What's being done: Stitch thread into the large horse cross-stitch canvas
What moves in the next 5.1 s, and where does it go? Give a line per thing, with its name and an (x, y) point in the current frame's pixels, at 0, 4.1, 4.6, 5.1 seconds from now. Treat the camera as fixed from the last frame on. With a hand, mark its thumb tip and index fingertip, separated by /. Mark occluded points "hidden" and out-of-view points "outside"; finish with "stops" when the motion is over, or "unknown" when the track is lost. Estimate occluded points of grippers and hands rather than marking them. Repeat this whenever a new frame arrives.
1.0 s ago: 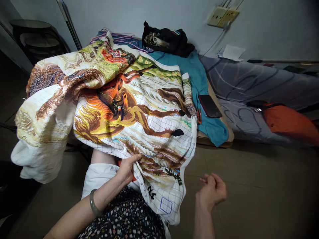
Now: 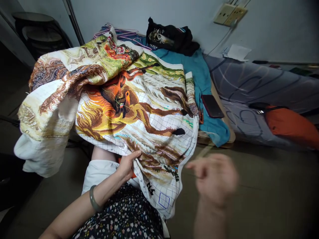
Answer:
right hand: (205, 159)/(199, 158) (171, 171)/(154, 164) unknown

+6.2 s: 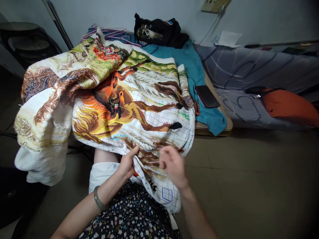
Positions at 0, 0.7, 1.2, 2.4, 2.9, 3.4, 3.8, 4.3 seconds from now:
needle with pale thread: hidden (145, 151) (144, 150) (142, 152) (151, 148) (211, 153) (145, 151) (144, 150)

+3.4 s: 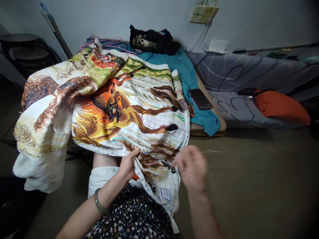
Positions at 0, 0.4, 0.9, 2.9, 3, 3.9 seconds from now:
needle with pale thread: (204, 152) (144, 153) (142, 152) hidden (197, 154) (143, 153)
right hand: (173, 150)/(169, 154) (147, 156)/(142, 154) (146, 155)/(141, 155) unknown

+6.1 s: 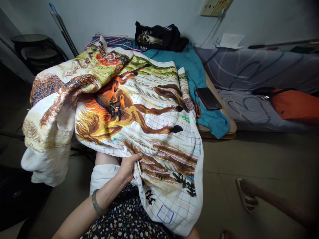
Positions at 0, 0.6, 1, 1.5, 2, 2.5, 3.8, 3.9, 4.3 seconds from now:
needle with pale thread: hidden hidden hidden (144, 152) (211, 144) (146, 154) (143, 156) stops

